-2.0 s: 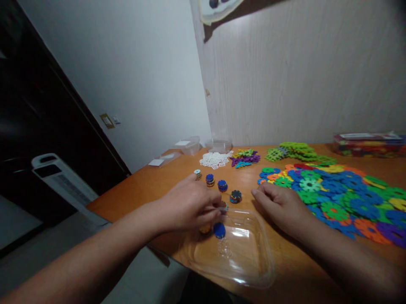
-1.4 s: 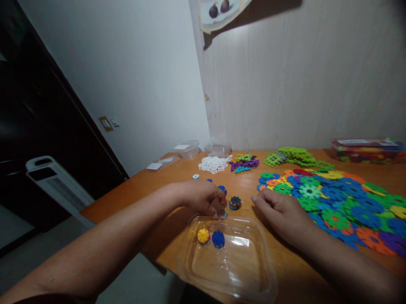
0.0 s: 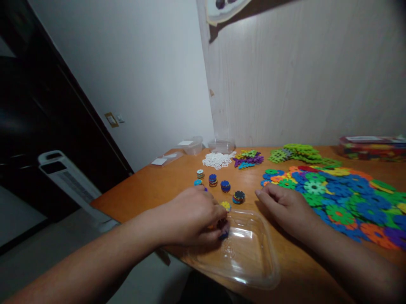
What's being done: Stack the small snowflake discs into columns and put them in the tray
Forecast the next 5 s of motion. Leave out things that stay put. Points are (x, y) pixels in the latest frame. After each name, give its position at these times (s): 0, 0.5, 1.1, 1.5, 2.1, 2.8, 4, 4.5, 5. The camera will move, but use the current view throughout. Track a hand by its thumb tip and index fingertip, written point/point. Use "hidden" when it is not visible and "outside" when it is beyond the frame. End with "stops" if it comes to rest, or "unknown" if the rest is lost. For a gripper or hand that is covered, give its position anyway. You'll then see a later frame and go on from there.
yellow snowflake disc: (225, 205) (225, 205) (225, 205) (225, 205) (225, 205) (217, 205) (232, 237) hidden hidden
left hand: (227, 231)/(220, 227) (227, 242)/(220, 232) (225, 225)/(215, 222) (219, 205)/(226, 198) (220, 211)/(230, 203) (216, 211)/(216, 207) (183, 172)/(182, 181) (192, 166)/(193, 172) (200, 170)/(201, 177)
right hand: (257, 193)/(271, 206) (258, 194)/(272, 206) (258, 193)/(271, 207) (259, 192)/(270, 206) (258, 192)/(271, 206) (258, 193)/(270, 207) (248, 214)/(251, 222) unknown

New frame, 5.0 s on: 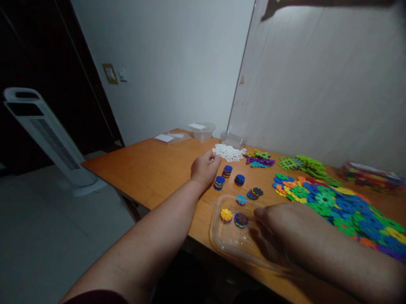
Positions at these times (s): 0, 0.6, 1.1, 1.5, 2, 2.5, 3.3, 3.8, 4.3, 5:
light blue snowflake disc: (241, 199) (241, 199) (241, 199) (241, 199) (241, 199) (241, 199) (244, 188) (243, 228) (239, 224) (239, 224)

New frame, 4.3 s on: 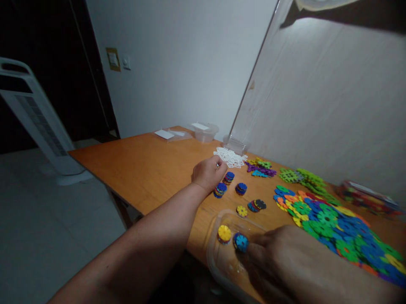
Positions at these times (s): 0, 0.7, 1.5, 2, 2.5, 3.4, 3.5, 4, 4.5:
yellow snowflake disc: (242, 210) (242, 210) (244, 204) (227, 236) (225, 230) stops
dark blue snowflake disc: hidden hidden (241, 211) (241, 211) (241, 211) (241, 211) (241, 210) (245, 202) (247, 242)

